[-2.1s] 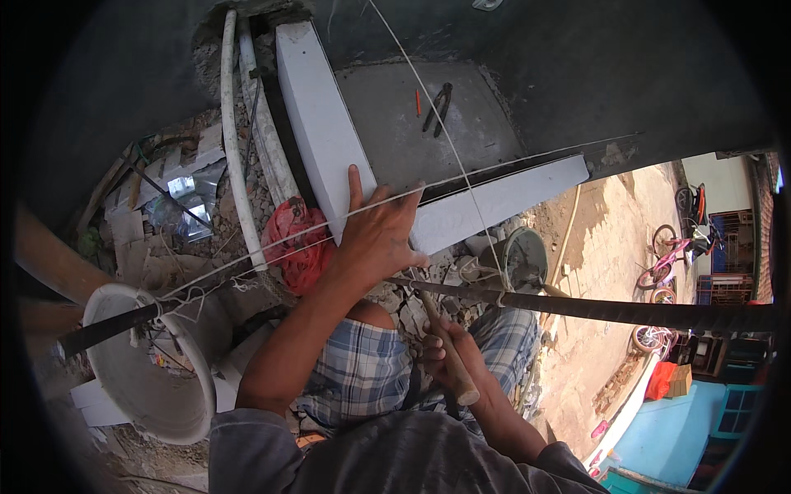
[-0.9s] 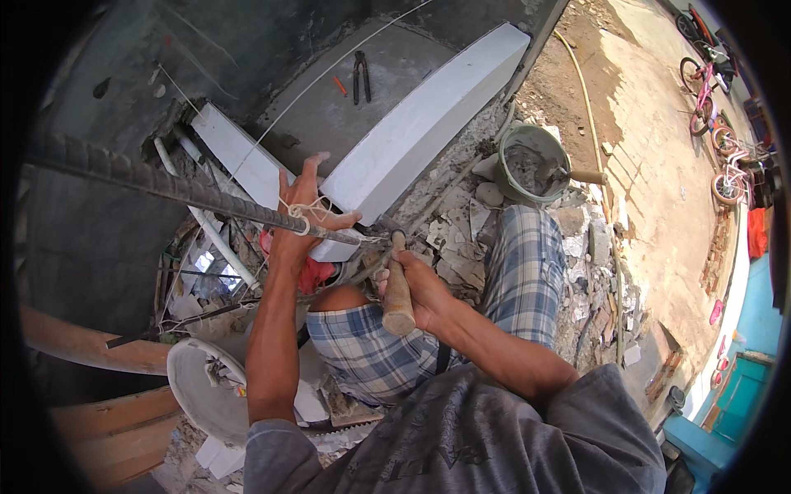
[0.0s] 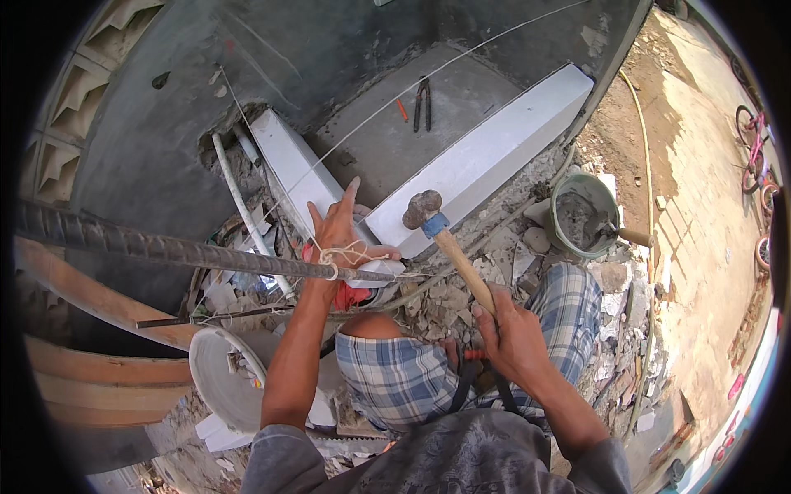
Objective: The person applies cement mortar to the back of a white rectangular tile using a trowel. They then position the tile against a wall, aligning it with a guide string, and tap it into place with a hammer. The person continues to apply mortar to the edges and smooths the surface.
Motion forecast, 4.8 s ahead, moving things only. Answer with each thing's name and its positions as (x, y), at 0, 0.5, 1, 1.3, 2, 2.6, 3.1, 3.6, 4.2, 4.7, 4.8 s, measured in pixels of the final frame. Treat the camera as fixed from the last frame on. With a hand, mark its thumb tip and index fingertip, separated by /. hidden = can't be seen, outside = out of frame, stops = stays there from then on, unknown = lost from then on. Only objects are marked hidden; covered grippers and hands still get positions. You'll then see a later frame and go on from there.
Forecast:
hammer with wooden handle: (468, 274) (434, 257) (443, 240) (506, 186) (541, 187) (544, 189) (550, 173) (553, 179) (564, 132) (556, 141) (557, 140)
left hand: (400, 263)/(353, 182) (397, 265)/(351, 178) (397, 262)/(361, 183) (396, 265)/(379, 207) (376, 255)/(363, 206) (502, 167)/(496, 110) (497, 162)/(491, 118) (497, 163)/(492, 123) (504, 163)/(497, 123) (496, 180)/(480, 150) (496, 202)/(482, 176)
right hand: (482, 313)/(491, 289) (465, 297)/(472, 266) (470, 281)/(476, 249) (525, 231)/(534, 212) (542, 179)/(534, 186) (545, 181)/(538, 187) (556, 163)/(547, 167) (558, 171)/(550, 175) (576, 165)/(582, 151) (570, 172)/(579, 166) (570, 171)/(579, 164)

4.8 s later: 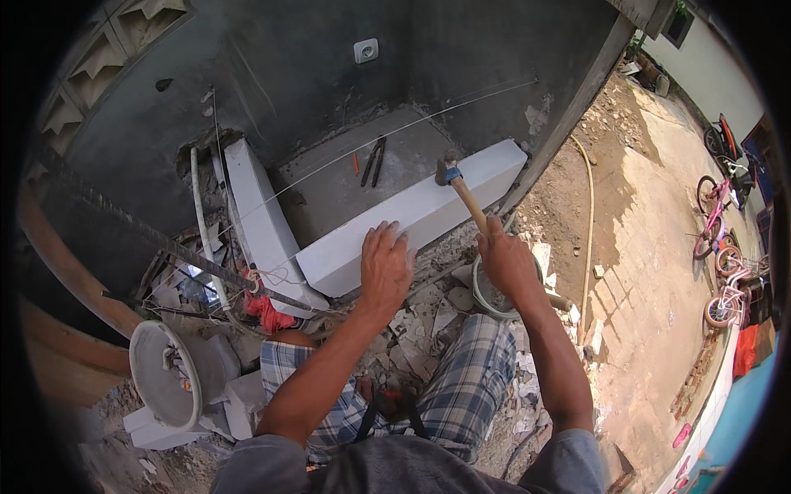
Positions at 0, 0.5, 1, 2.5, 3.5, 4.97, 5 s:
hammer with wooden handle: (473, 209) (454, 219) (415, 227) (527, 374) (495, 424) hidden hidden
metal trowel with wooden handle: (544, 298) (544, 298) (544, 298) (544, 298) (544, 298) (555, 350) (559, 344)
left hand: (413, 258)/(404, 235) (411, 278)/(401, 269) (412, 279)/(404, 270) (412, 278)/(411, 256) (334, 433)/(333, 415) (359, 434)/(350, 415) (360, 432)/(351, 413)
right hand: (481, 237)/(491, 232) (467, 247)/(477, 237) (436, 262)/(442, 240) (519, 398)/(518, 400) (544, 305)/(559, 290) (560, 366)/(559, 374) (559, 365)/(559, 370)

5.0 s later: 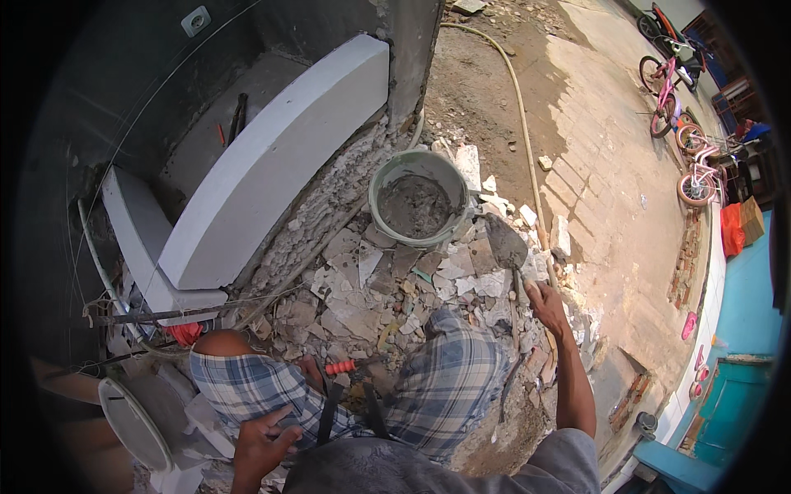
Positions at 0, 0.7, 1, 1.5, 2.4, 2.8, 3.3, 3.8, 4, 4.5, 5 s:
metal trowel with wooden handle: (513, 259) (486, 249) (511, 289) (496, 247) (441, 190) (420, 194) (412, 212) (436, 193) (445, 162) (377, 145) (369, 137)
left hand: (298, 430)/(287, 408) (303, 424)/(289, 407) (325, 430)/(319, 404) (349, 400)/(350, 371) (355, 402)/(351, 367) (355, 405)/(351, 370) (352, 408)/(349, 373) (346, 403)/(346, 371) (299, 405)/(292, 361) (230, 358)/(199, 329) (231, 354)/(207, 330)
right hand: (523, 282)/(526, 287) (484, 282)/(493, 273) (507, 318)/(514, 320) (517, 279)/(525, 278) (480, 189)/(487, 190) (456, 189)/(460, 191) (447, 213)/(456, 211) (449, 219)/(455, 222) (443, 196)/(447, 195) (372, 163)/(381, 166) (364, 156)/(382, 154)

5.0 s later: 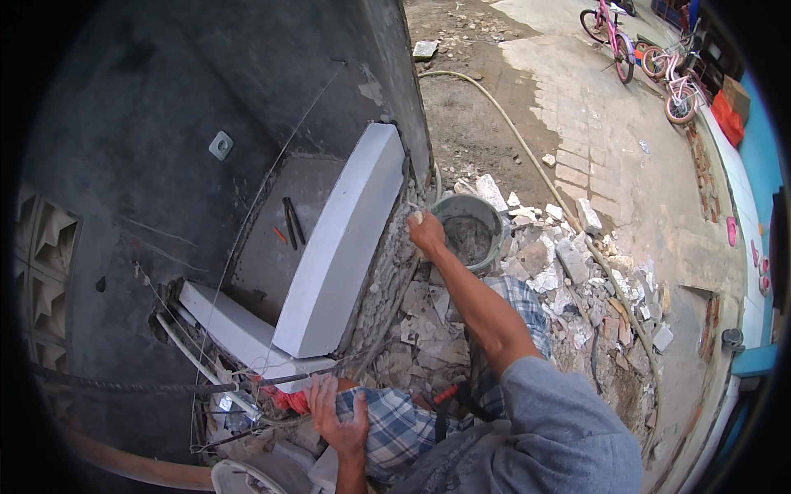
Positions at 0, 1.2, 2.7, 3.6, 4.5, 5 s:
metal trowel with wooden handle: (410, 200) (406, 179) (413, 196) (411, 193) (412, 197) (405, 170)
left hand: (358, 395)/(334, 380) (322, 297)/(312, 272) (322, 295)/(307, 261) (323, 294)/(305, 261) (326, 294)/(305, 260) (333, 291)/(311, 257)
right hand: (410, 216)/(423, 210) (406, 210)/(417, 196) (416, 207)/(413, 216) (417, 213)/(425, 205) (411, 217)/(409, 220) (414, 181)/(412, 190)

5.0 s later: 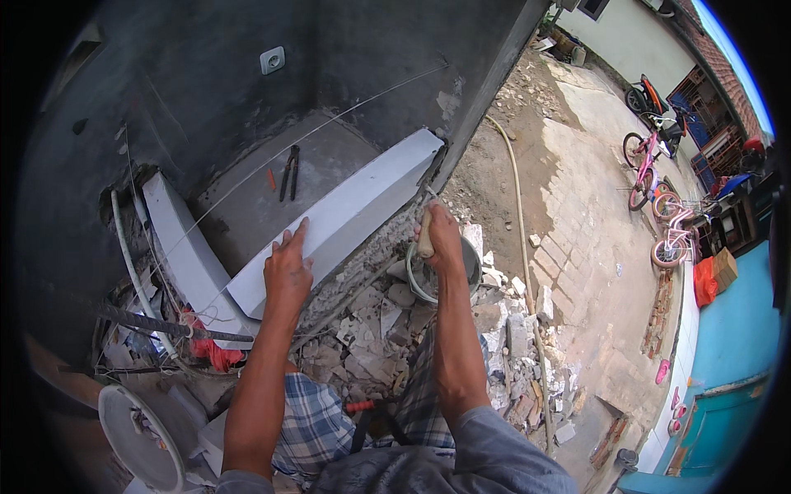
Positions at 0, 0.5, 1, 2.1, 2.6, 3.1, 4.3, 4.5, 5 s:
metal trowel with wooden handle: (430, 188) (456, 181) (460, 268) (472, 217) (457, 176) (453, 190) (467, 162) (470, 165) (471, 168)
right hand: (434, 202)/(425, 208) (463, 204)/(471, 195) (475, 276)/(477, 275) (482, 245)/(485, 238) (449, 214)/(458, 200) (450, 235)/(458, 217) (469, 189)/(476, 186) (473, 190)/(480, 186) (472, 195)/(478, 193)

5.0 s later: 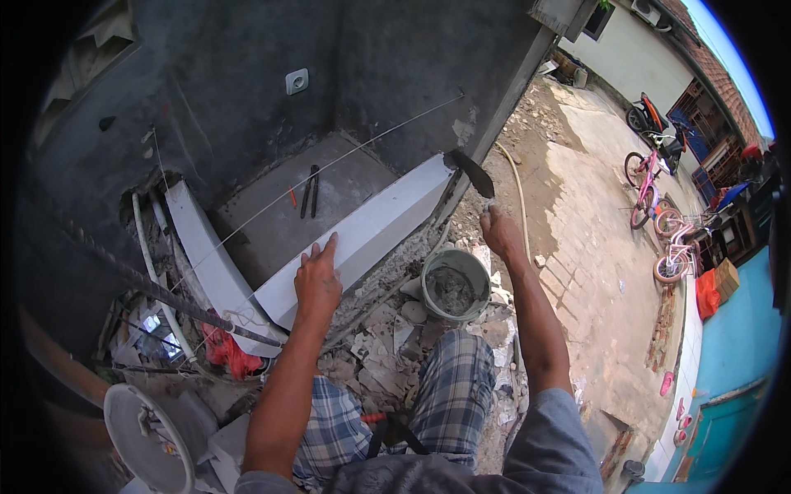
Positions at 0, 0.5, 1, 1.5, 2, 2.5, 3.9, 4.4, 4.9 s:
metal trowel with wooden handle: (481, 190) (473, 186) (465, 188) (450, 234) (437, 215) (435, 225) (483, 284) (511, 290) (397, 331)
left hand: (331, 273)/(330, 234) (332, 274)/(331, 234) (333, 274)/(331, 234) (323, 275)/(322, 235) (322, 274)/(321, 236) (323, 275)/(324, 236) (404, 408)/(397, 399) (404, 410)/(393, 407) (385, 410)/(385, 399)
right hand: (482, 215)/(487, 214) (472, 220)/(480, 210) (468, 220)/(473, 213) (448, 246)/(440, 246) (439, 228)/(429, 232) (436, 230)/(424, 231) (499, 307)/(488, 311) (517, 312)/(510, 323) (398, 343)/(390, 348)

